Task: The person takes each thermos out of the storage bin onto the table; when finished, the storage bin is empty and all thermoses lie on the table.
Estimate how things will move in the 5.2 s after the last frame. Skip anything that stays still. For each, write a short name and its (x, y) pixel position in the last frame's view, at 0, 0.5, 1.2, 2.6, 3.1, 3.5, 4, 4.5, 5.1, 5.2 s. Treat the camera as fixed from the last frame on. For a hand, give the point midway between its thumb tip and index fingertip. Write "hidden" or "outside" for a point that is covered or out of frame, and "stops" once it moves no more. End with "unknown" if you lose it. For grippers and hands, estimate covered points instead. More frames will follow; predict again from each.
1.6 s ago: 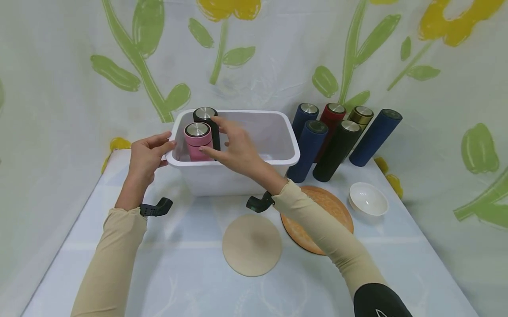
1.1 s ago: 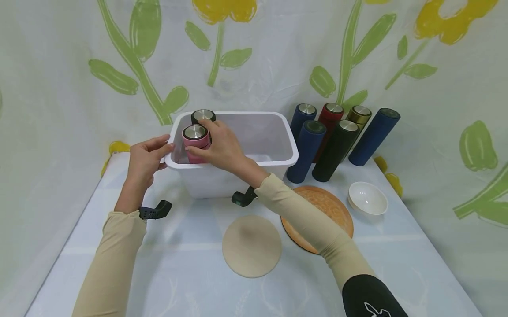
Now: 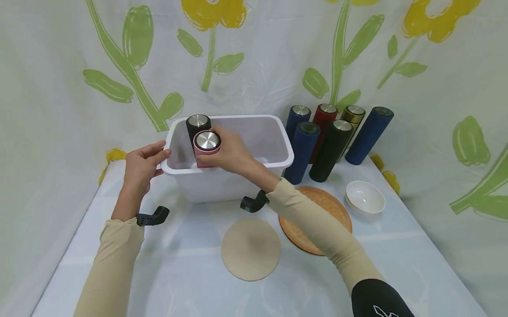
pink thermos: (206, 151) (236, 145) (260, 135) (388, 147) (384, 146) (369, 147) (358, 152) (353, 154) (347, 151) (346, 151)
right hand: (200, 148) (233, 135) (280, 131) (426, 151) (416, 141) (394, 139) (377, 141) (370, 141) (363, 135) (363, 134)

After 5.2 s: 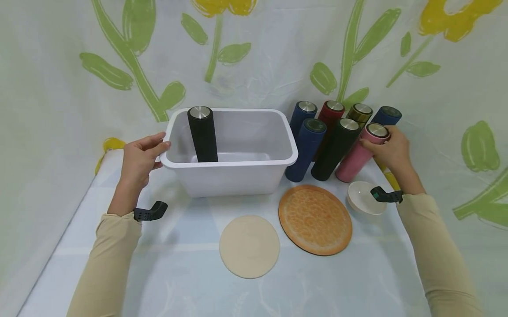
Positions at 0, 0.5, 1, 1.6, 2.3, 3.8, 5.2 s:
pink thermos: (359, 155) (358, 155) (374, 160) stops
right hand: (371, 135) (374, 131) (381, 118) (350, 117) (303, 119) (226, 113) (191, 129)

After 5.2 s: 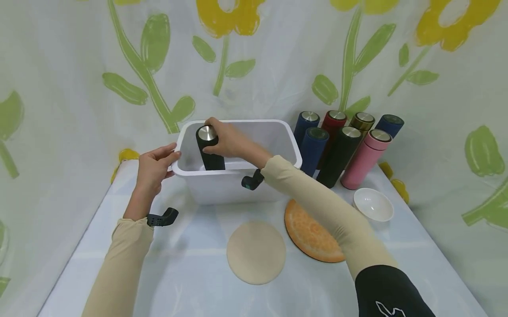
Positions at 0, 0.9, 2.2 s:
black thermos: (210, 150) (229, 144) (320, 178)
right hand: (201, 138) (234, 141) (356, 192)

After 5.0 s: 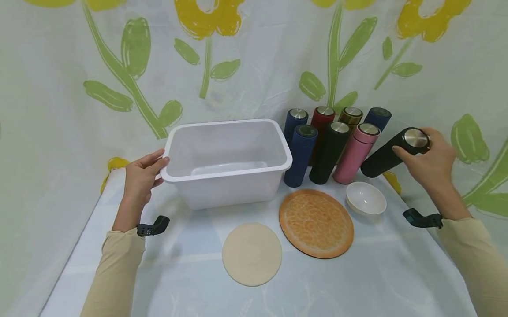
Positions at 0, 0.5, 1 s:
right hand: (409, 139) (398, 137) (397, 129)

